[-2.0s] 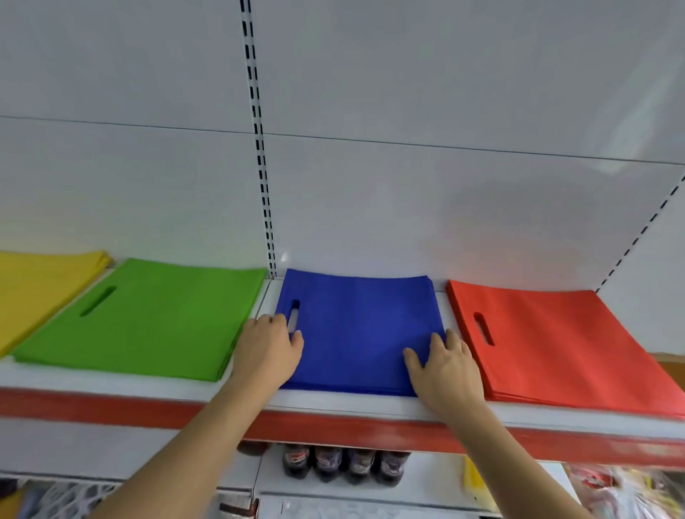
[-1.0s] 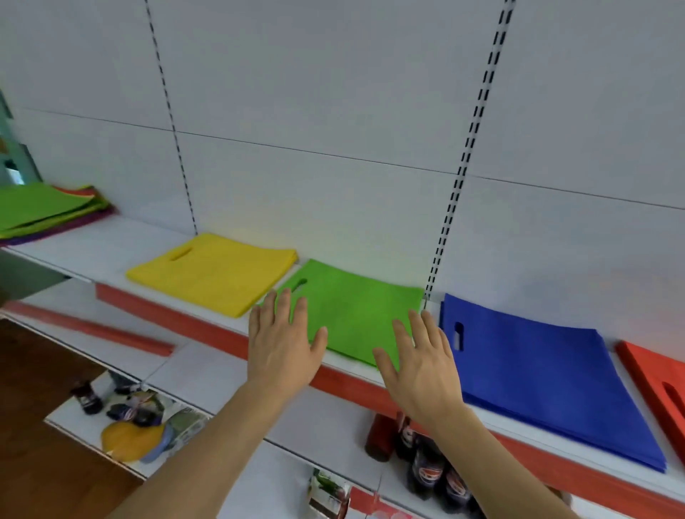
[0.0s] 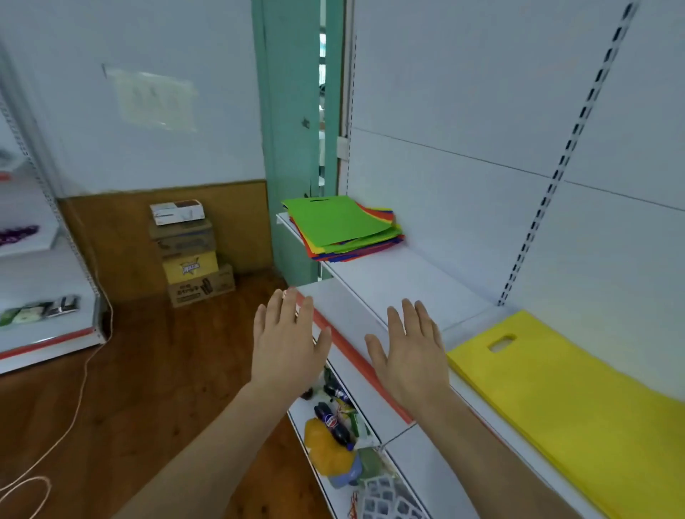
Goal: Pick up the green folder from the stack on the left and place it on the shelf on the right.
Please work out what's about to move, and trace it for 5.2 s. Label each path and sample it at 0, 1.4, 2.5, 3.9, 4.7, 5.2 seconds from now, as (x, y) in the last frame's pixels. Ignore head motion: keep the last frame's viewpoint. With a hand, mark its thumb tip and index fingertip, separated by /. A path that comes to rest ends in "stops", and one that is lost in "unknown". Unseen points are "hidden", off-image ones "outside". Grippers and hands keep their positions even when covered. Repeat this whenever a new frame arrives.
green bags with cut-out handles: (336, 219) (328, 224) (338, 235) (354, 208) (357, 233) (385, 393)
left hand: (326, 326)/(309, 297) (302, 218)/(304, 208) (312, 227)/(324, 218) (329, 197)/(336, 186) (339, 215)/(346, 205) (372, 310)/(389, 301)
right hand: (373, 337)/(394, 315) (324, 230)/(348, 228) (342, 253)/(363, 248) (361, 226)/(360, 227) (351, 276)/(354, 262) outside

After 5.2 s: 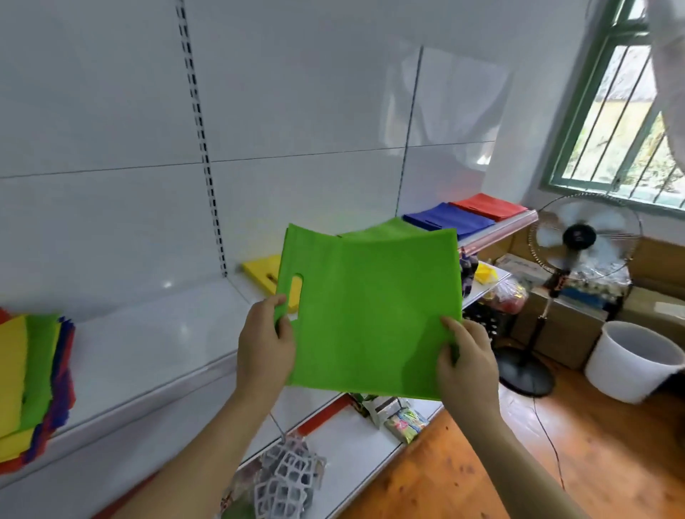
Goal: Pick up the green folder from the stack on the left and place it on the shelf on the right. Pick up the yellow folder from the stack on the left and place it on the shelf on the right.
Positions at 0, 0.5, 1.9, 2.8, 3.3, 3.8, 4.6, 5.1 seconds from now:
green bags with cut-out handles: (371, 312) (454, 286) (401, 239) (399, 243) (405, 240) stops
left hand: (282, 320)/(282, 301) (385, 280)/(387, 266) (369, 254)/(357, 246) (374, 255)/(360, 258) (376, 259)/(356, 255) (336, 323)/(304, 324) (94, 445)/(21, 465) outside
right hand: (451, 353)/(446, 325) (520, 331)/(516, 303) (438, 236)/(431, 227) (418, 243)/(416, 236) (409, 246)/(400, 236) (371, 295)/(354, 276) (155, 376)/(137, 348) outside/(8, 384)

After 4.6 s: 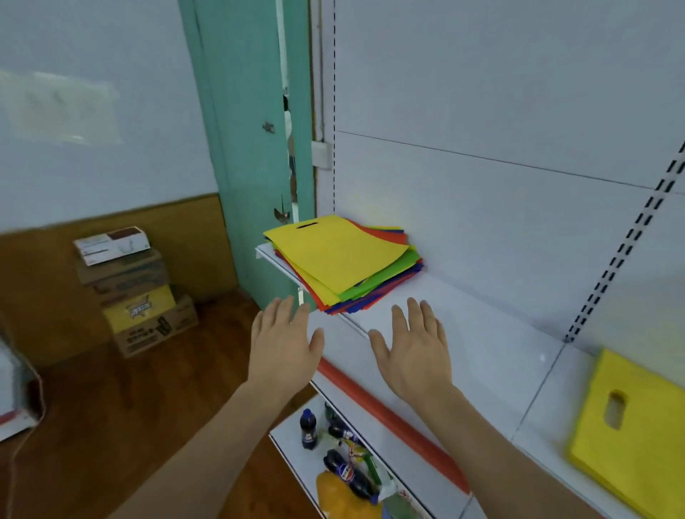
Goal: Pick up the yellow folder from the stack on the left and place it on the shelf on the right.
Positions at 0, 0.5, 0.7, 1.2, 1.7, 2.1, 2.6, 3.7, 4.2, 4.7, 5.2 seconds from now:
yellow bags with cut-out handles: (337, 251) (337, 251) (337, 251) (338, 256) (337, 261) (341, 262) (345, 266) (430, 299) (608, 503) outside outside
left hand: (319, 326)/(306, 303) (280, 273)/(274, 260) (275, 258)/(273, 247) (308, 244)/(307, 232) (312, 252)/(322, 237) (311, 258)/(322, 242) (317, 261)/(328, 244) (357, 230)/(371, 226) (466, 332)/(480, 330) (571, 400)/(594, 390) (608, 412)/(606, 386)
right hand: (376, 332)/(399, 308) (329, 282)/(357, 270) (321, 270)/(350, 260) (335, 264)/(365, 264) (333, 262)/(352, 264) (342, 271)/(362, 271) (355, 269)/(369, 270) (410, 329)/(443, 313) outside outside outside

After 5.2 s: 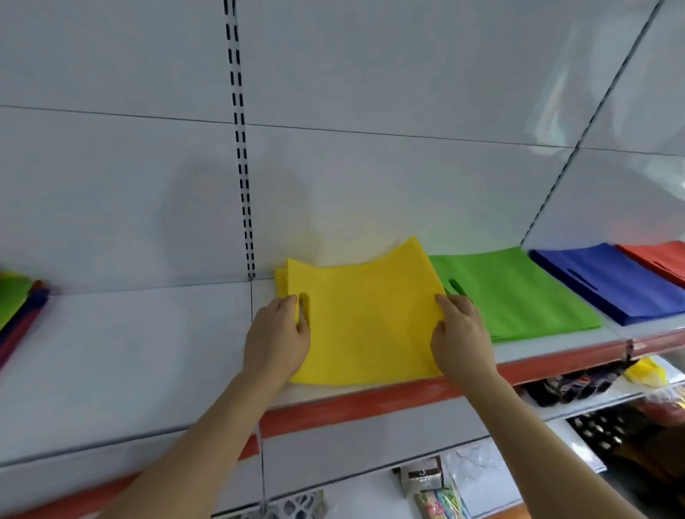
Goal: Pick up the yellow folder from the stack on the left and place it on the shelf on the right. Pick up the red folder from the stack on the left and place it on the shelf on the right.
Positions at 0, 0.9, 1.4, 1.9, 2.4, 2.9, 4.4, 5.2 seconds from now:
yellow bags with cut-out handles: (366, 319) (345, 313) (362, 298) stops
left hand: (303, 317)/(293, 298) (316, 329)/(290, 314) (190, 370)/(151, 347) outside outside outside outside outside
right hand: (448, 329)/(444, 300) (402, 323)/(412, 304) (287, 352)/(298, 312) outside/(9, 395) outside outside outside outside

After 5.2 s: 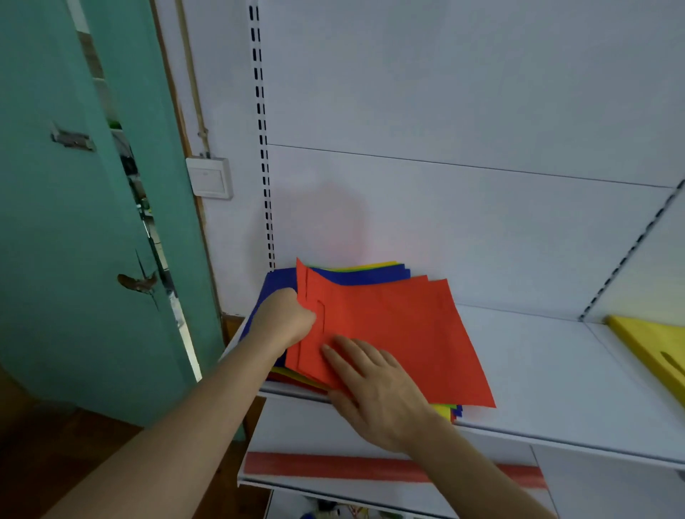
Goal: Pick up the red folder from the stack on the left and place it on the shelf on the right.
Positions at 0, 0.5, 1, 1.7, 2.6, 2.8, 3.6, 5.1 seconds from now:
red bags with cut-out handles: (385, 337) (398, 349) (426, 277) (435, 292) outside outside outside outside
left hand: (308, 316)/(302, 319) (322, 314)/(315, 329) (334, 283)/(330, 263) (349, 281)/(351, 276) outside outside outside outside
right hand: (335, 389)/(329, 346) (467, 352)/(481, 347) (515, 311)/(515, 313) (512, 333)/(514, 325) outside outside unknown

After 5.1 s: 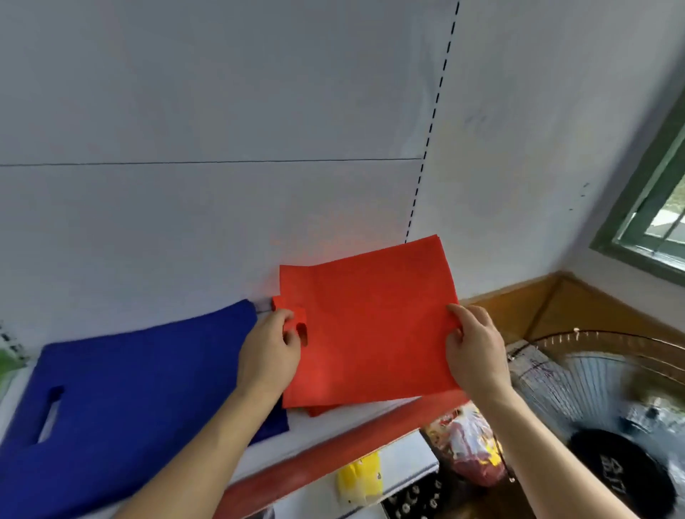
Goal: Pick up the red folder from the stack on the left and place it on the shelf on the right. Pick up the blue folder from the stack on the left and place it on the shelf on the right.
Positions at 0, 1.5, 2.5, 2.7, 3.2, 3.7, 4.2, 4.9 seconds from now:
red bags with cut-out handles: (366, 326) (394, 334) hidden hidden hidden hidden hidden hidden
left hand: (291, 329)/(292, 314) (124, 438)/(63, 418) unknown
right hand: (459, 338)/(451, 309) (247, 388)/(255, 334) unknown

